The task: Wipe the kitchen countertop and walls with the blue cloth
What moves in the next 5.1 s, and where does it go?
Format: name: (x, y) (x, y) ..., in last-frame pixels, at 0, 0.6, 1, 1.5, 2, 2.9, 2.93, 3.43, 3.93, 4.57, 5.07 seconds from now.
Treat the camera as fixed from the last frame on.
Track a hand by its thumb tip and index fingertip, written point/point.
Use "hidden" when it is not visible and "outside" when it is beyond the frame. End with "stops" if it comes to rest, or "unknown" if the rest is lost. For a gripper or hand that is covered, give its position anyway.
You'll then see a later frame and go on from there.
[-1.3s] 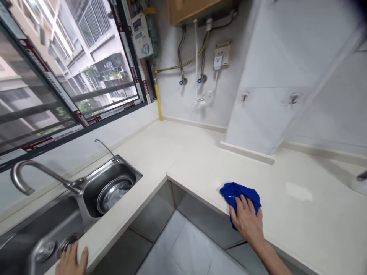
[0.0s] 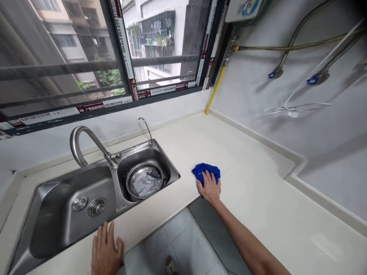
blue cloth: (206, 173) (155, 201) (158, 201) (172, 170) (158, 148) (170, 163) (170, 164) (182, 173) stops
left hand: (117, 239)/(111, 225) (117, 242)/(112, 226) (113, 229)/(110, 227) (118, 221)/(111, 223) (118, 225)/(112, 226) (120, 232)/(115, 225) (121, 231)/(118, 223) (140, 202)/(141, 197) unknown
right hand: (200, 181)/(203, 173) (151, 224)/(151, 204) (165, 219)/(154, 209) (176, 178)/(169, 174) (160, 152)/(157, 150) (171, 170)/(168, 167) (172, 172)/(168, 168) (184, 182)/(180, 174) (184, 180)/(181, 173) stops

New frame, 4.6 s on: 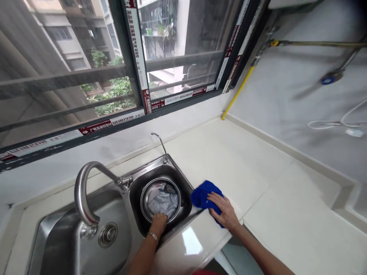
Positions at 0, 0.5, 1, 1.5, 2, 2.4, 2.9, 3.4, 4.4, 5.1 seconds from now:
blue cloth: (207, 197) (207, 197) (208, 197) (209, 197) (202, 177) (188, 163) (174, 149) (168, 145) (190, 159) (155, 168)
left hand: (165, 222)/(166, 221) (163, 224)/(168, 225) (162, 227)/(160, 224) (147, 228)/(148, 222) (141, 223)/(126, 221) (142, 216)/(125, 217) (136, 212)/(125, 218) (135, 214)/(125, 219) (136, 219)/(128, 216) (135, 219)/(126, 218)
right hand: (211, 208)/(207, 199) (211, 207)/(207, 199) (212, 208)/(208, 199) (212, 207)/(208, 198) (201, 186)/(199, 178) (188, 171)/(185, 164) (173, 156)/(170, 151) (166, 150)/(165, 146) (190, 167)/(188, 160) (159, 167)/(160, 163)

